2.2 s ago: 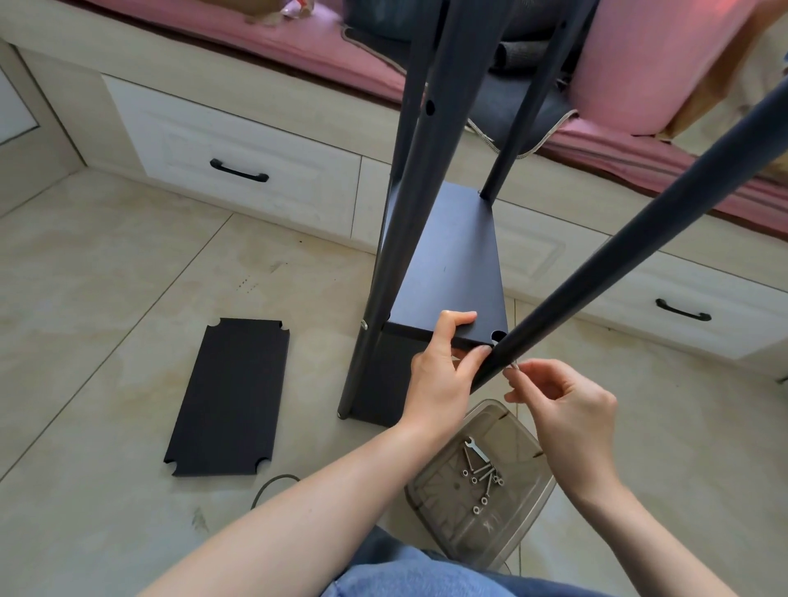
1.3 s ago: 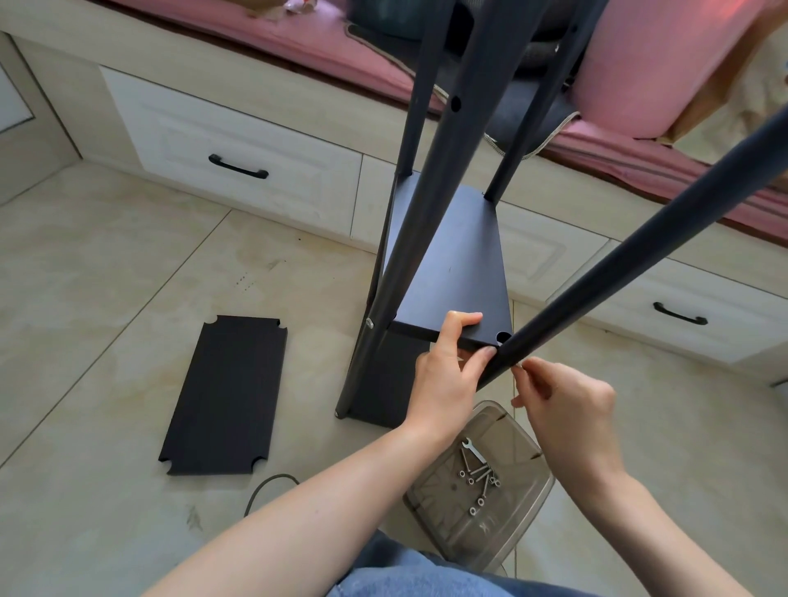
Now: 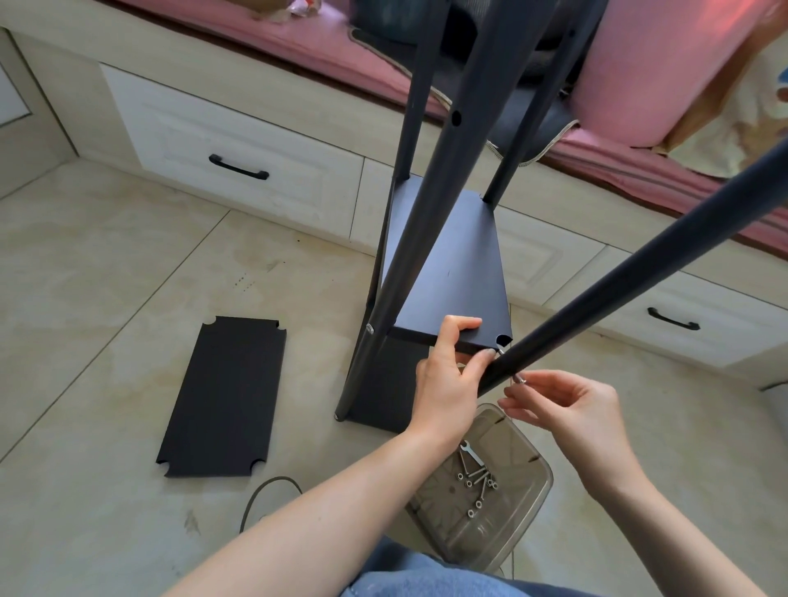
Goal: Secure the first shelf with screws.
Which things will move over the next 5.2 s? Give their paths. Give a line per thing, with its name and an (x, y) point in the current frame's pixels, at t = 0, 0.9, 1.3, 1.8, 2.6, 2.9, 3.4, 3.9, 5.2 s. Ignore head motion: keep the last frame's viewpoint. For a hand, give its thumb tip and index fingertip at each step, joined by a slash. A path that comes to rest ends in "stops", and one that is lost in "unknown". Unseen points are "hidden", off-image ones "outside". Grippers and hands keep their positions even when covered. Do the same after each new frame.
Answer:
black metal shelf rack: (453, 268) (454, 270) (455, 269) (456, 264) (456, 268) (457, 268) (455, 263) (446, 259) (435, 252)
silver screw: (516, 377) (516, 378) (517, 375) (507, 374) (490, 368) (501, 372) (494, 373) (482, 366) (472, 360)
left hand: (491, 342)/(485, 322) (490, 343)/(488, 322) (488, 346)/(485, 324) (485, 346)/(482, 328) (469, 347)/(474, 336) (471, 345)/(477, 335) (475, 346)/(478, 344) (459, 343)/(466, 325) (439, 324)/(441, 314)
right hand: (515, 387)/(516, 381) (513, 388)/(511, 382) (505, 383)/(510, 383) (505, 373)/(503, 400) (496, 366)/(497, 395) (498, 370)/(504, 402) (500, 368)/(494, 400) (485, 364)/(475, 397) (479, 357)/(471, 384)

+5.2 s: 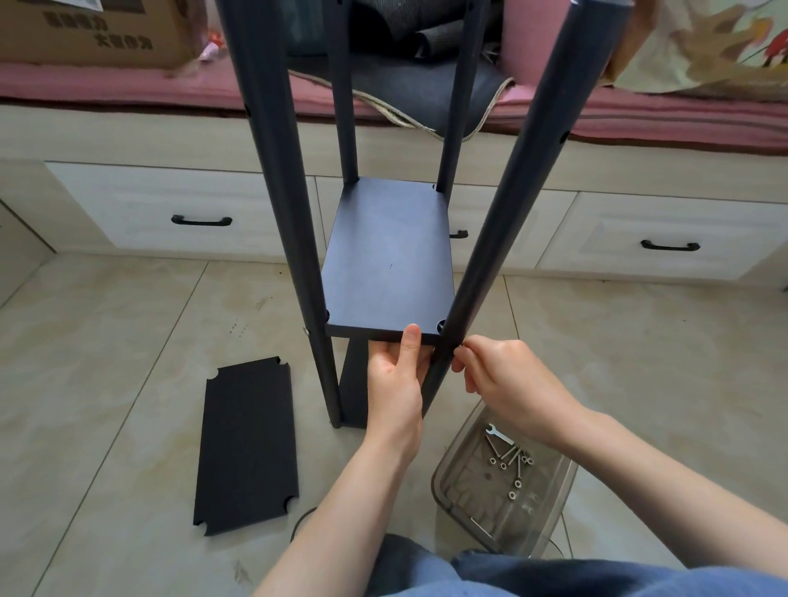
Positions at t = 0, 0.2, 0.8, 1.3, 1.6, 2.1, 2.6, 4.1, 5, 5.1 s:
black metal shelf rack: (389, 255) (388, 255) (387, 257) (388, 258) (382, 260) (375, 262) (376, 266) (434, 238) (443, 248) (445, 249)
left hand: (411, 325)/(413, 314) (414, 322)/(412, 317) (416, 332)/(420, 331) (416, 331)/(422, 338) (411, 330)/(375, 335) (390, 375)/(384, 322) (398, 377)/(381, 334) (407, 337)/(404, 304) (417, 345)/(405, 308) (417, 346)/(403, 309)
right hand: (460, 346)/(460, 374) (460, 346)/(462, 377) (454, 351)/(465, 362) (453, 346)/(464, 366) (440, 357)/(441, 298) (415, 364)/(428, 316) (388, 367)/(419, 329) (418, 323)/(424, 292) (503, 442)/(505, 447) (500, 448)/(502, 449)

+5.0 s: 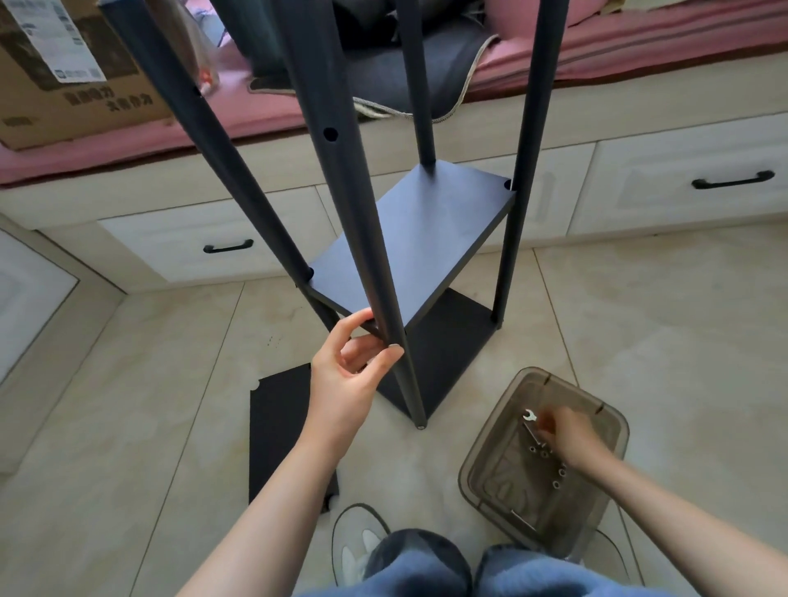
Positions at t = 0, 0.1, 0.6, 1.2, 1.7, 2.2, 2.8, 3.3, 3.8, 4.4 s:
black metal shelf rack: (412, 240) (416, 241) (419, 240) (423, 242) (415, 241) (395, 252) (381, 254) (383, 254) (386, 252) (301, 263)
small silver nut: hidden hidden hidden hidden hidden (426, 357) (346, 344) hidden hidden (276, 323)
left hand: (400, 344)/(381, 308) (401, 345)/(382, 309) (401, 345)/(381, 310) (403, 346)/(384, 310) (404, 345)/(385, 310) (369, 365)/(357, 328) (304, 360)/(300, 317) (303, 362)/(301, 319) (307, 363)/(302, 319) (230, 343)/(243, 327)
right hand: (538, 430)/(541, 435) (535, 436)/(538, 438) (539, 434)/(535, 432) (523, 432)/(524, 419) (515, 411)/(513, 426) (435, 357)/(428, 350) (346, 348)/(345, 342) (325, 333)/(321, 338) (329, 331)/(320, 340) (281, 321)/(278, 320)

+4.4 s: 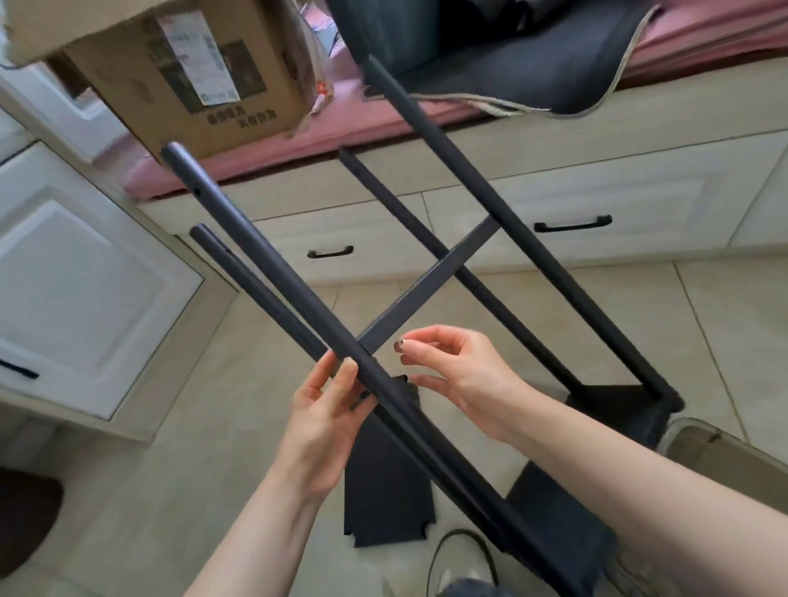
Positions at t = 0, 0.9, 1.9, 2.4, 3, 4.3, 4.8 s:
black metal shelf rack: (431, 283) (397, 376) (397, 382) (395, 382) (397, 380) (406, 374) (406, 374)
small silver nut: (399, 346) (364, 426) hidden hidden hidden hidden hidden
left hand: (357, 367)/(366, 349) (338, 438)/(348, 437) (338, 456)/(349, 452) (337, 456)/(350, 451) (338, 456)/(350, 449) (350, 452)/(361, 446) (352, 450)/(363, 445)
right hand: (405, 344)/(400, 342) (362, 422)/(364, 417) (354, 449)/(347, 447) (354, 447)/(345, 447) (355, 445)/(346, 449) (365, 442)/(361, 448) (364, 437)/(358, 445)

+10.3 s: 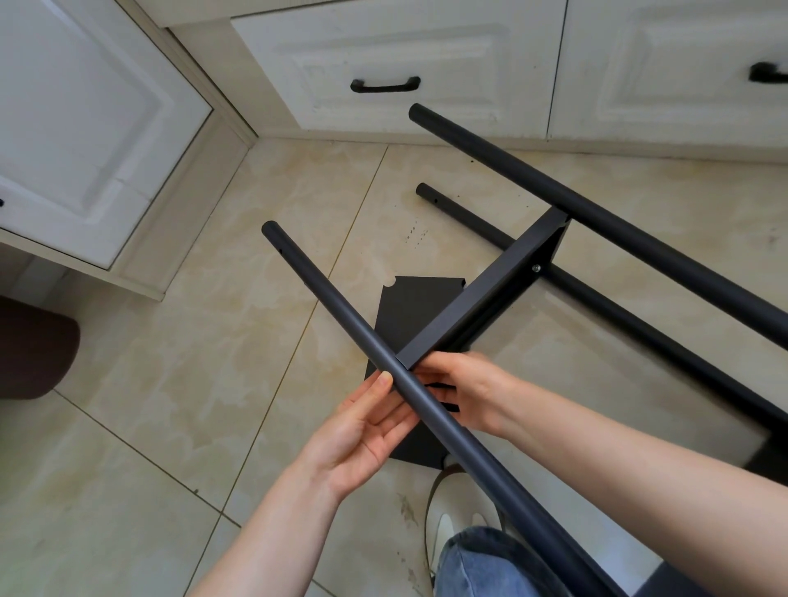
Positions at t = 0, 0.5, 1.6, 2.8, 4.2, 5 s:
black metal shelf rack: (488, 288) (489, 285) (488, 283) outside outside hidden
left hand: (398, 382)/(410, 370) (400, 374)/(411, 363) (405, 373)/(414, 359) (437, 339)/(425, 206) (527, 182)/(460, 148) outside/(787, 77)
right hand: (409, 363)/(403, 372) (413, 358)/(401, 363) (458, 281)/(458, 288) (763, 107)/outside unknown

